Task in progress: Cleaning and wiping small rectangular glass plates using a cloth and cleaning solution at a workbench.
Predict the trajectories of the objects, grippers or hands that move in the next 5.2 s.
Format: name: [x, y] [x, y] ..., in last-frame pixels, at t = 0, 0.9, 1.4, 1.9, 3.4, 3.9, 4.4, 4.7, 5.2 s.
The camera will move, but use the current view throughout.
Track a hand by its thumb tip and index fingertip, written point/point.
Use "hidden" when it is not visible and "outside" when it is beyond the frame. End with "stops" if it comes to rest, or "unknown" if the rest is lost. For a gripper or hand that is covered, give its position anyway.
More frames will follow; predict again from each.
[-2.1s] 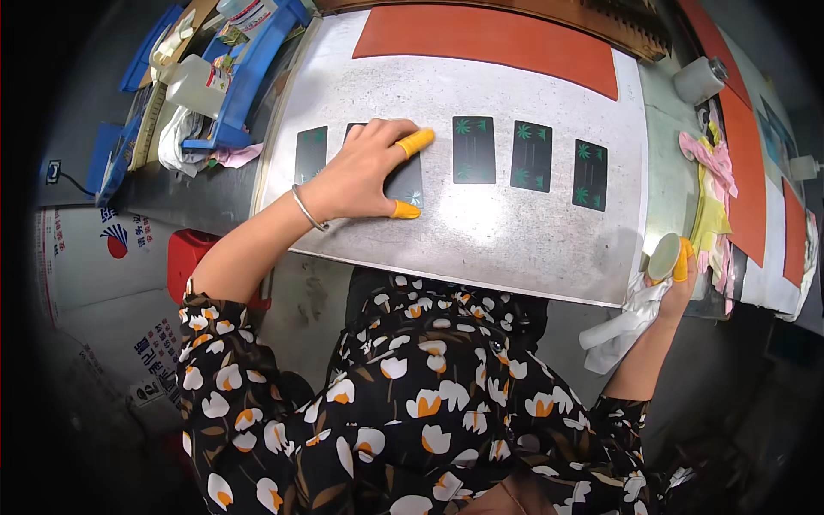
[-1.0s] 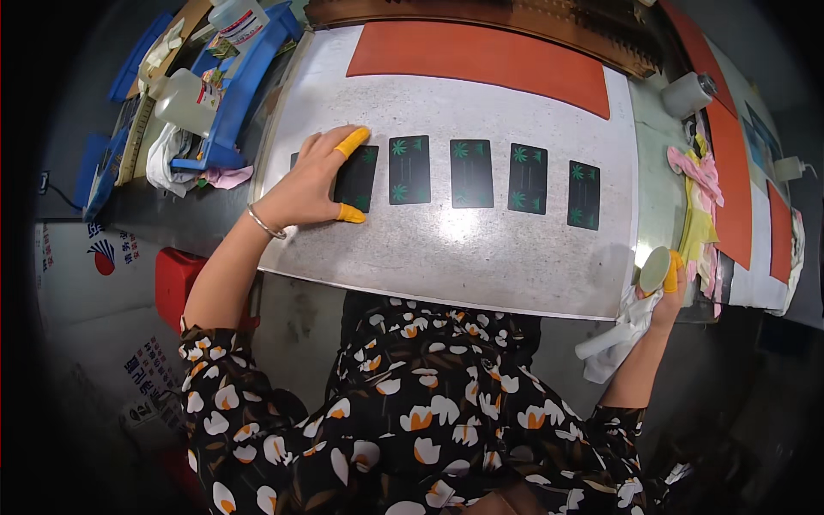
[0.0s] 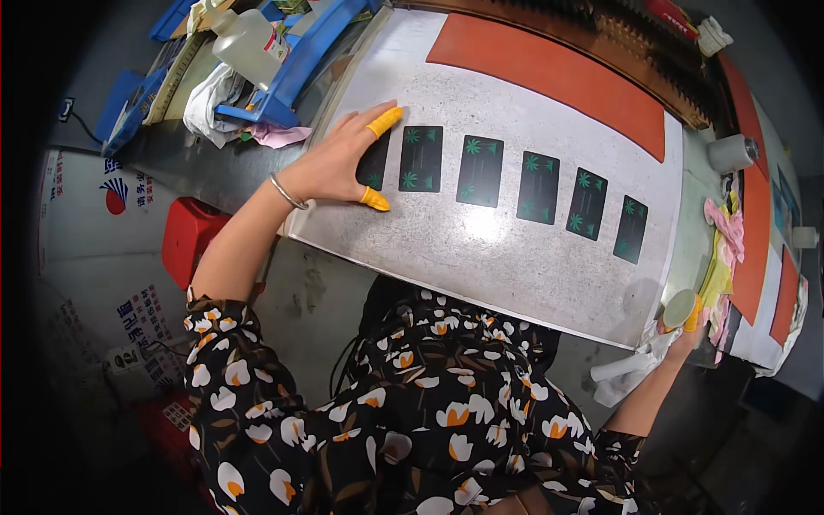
left hand: [380, 195]/[399, 111] [365, 180]/[366, 109] [328, 146]/[341, 115] [326, 146]/[340, 117] [331, 155]/[343, 127] [333, 155]/[343, 128] [331, 152]/[342, 128] [328, 150]/[344, 121] [313, 145]/[332, 118]

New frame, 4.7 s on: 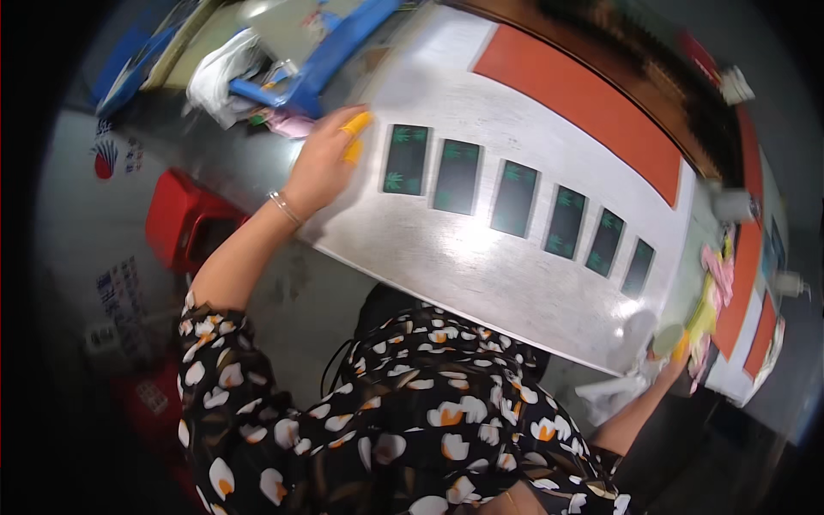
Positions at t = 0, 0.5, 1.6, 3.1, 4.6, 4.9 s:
white cloth with round pad: [623, 385] [623, 377] [631, 365] [626, 371] [413, 8] [383, 8]
left hand: [345, 149]/[367, 120] [330, 141]/[355, 114] [586, 267]/[611, 236] [516, 258]/[549, 219] [320, 36]/[284, 22] [310, 42]/[285, 25]
right hand: [678, 347]/[679, 334] [670, 336]/[662, 331] [636, 307]/[643, 301] [637, 332]/[638, 331] outside outside

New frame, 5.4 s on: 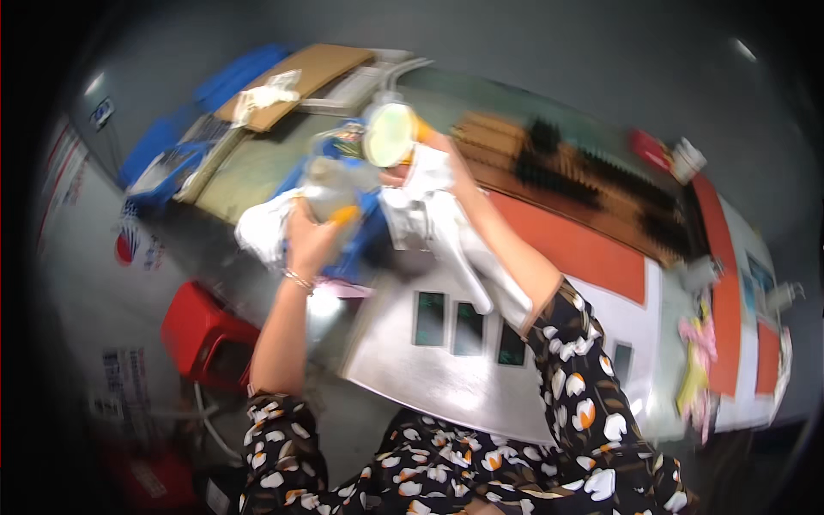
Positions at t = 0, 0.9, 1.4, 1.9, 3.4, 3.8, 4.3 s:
white cloth with round pad: [422, 206] [670, 427] [629, 387] [614, 400] [584, 426] [580, 444] [567, 382]
translucent squeeze bottle: [330, 191] [330, 208] stops
left hand: [342, 212]/[324, 192] [577, 433]/[598, 398] [583, 428]/[595, 392] [580, 432]/[594, 394] [541, 426]/[553, 389] [517, 411]/[533, 376] [526, 417]/[530, 378]
right hand: [410, 118]/[387, 131] [687, 370]/[692, 372] [617, 334]/[622, 330] [604, 359]/[612, 355] [567, 375]/[577, 372] [549, 407]/[560, 402] [549, 315]/[556, 310]

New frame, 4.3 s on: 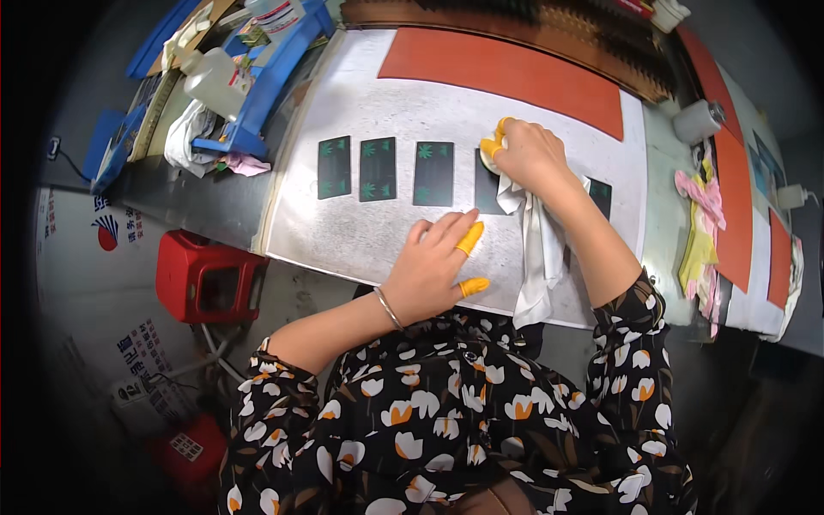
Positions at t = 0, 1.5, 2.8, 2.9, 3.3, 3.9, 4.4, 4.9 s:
white cloth with round pad: [532, 238] [477, 267] [427, 243] [408, 207] [399, 207] [418, 287] [497, 309] [560, 328]
left hand: [476, 282]/[475, 229] [414, 263]/[409, 219] [343, 247]/[332, 209] [348, 244]/[338, 203] [352, 244]/[340, 203] [318, 225]/[302, 192] [341, 201]/[310, 135] [347, 190]/[338, 112]
right hand: [496, 149]/[509, 146] [439, 200]/[456, 191] [368, 177]/[386, 163] [355, 142]/[370, 132] [339, 145]/[356, 132] [369, 249]/[382, 231] [481, 278]/[492, 270] [589, 273]/[594, 274]

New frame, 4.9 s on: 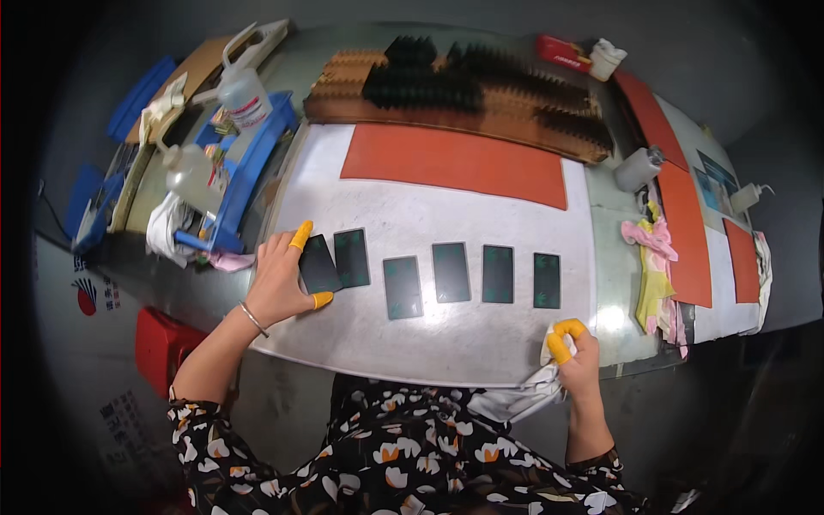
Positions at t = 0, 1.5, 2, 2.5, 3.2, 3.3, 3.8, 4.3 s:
white cloth with round pad: [528, 389] [576, 371] [578, 379] [581, 371] [582, 373] [585, 367] [585, 373] [585, 343]
dark glass plate with green print: [451, 272] [452, 275] [513, 118] hidden hidden hidden hidden hidden
left hand: [321, 289]/[308, 217] [438, 306]/[436, 238] [502, 139]/[506, 82] [531, 122]/[546, 75] [532, 122]/[542, 72] [529, 121]/[539, 68] [425, 276]/[440, 214] [514, 367]/[524, 327]
right hand: [548, 337]/[553, 336] [620, 306]/[615, 303] [614, 319]/[609, 318] [619, 310]/[613, 309] [621, 312]/[615, 309] [621, 311]/[615, 306] [598, 303]/[596, 304] [565, 283]/[561, 273]

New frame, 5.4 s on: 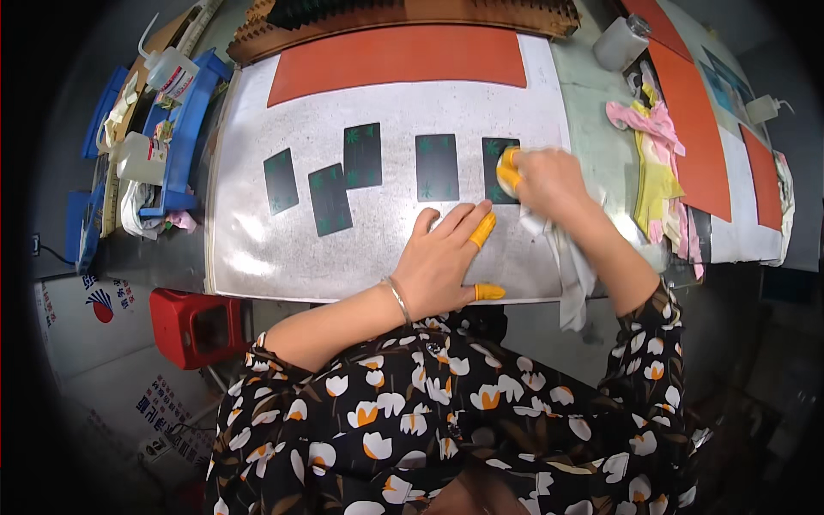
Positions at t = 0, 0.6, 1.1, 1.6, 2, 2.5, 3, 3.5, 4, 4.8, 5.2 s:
white cloth with round pad: [563, 251] [561, 245] [579, 249] [570, 237] [553, 220] [541, 285] [545, 291] stops
dark glass plate with green print: [330, 200] [330, 200] [330, 200] [330, 200] [330, 200] [330, 200] [337, 198] [326, 176] stops
dark glass plate with green print: [363, 156] [363, 156] [363, 156] [363, 156] [363, 156] [363, 156] [363, 156] [363, 156] [372, 159] [385, 159] [385, 159]
left hand: [486, 289]/[487, 224] [485, 288]/[485, 226] [484, 286]/[488, 225] [478, 284]/[486, 227] [485, 284]/[494, 227] [453, 294]/[467, 241] [345, 233]/[321, 171] [327, 202]/[315, 139] [375, 183]/[376, 115] [430, 294]/[427, 246] [431, 296]/[428, 249]
right hand: [520, 173]/[516, 169] [512, 167]/[515, 161] [562, 169]/[568, 167] [531, 152]/[543, 147] [499, 134]/[513, 127] [504, 215]/[519, 208] [542, 214]/[546, 212] [544, 213]/[547, 210] [540, 214]/[544, 213] [544, 212]/[548, 209] [548, 210]/[551, 208]

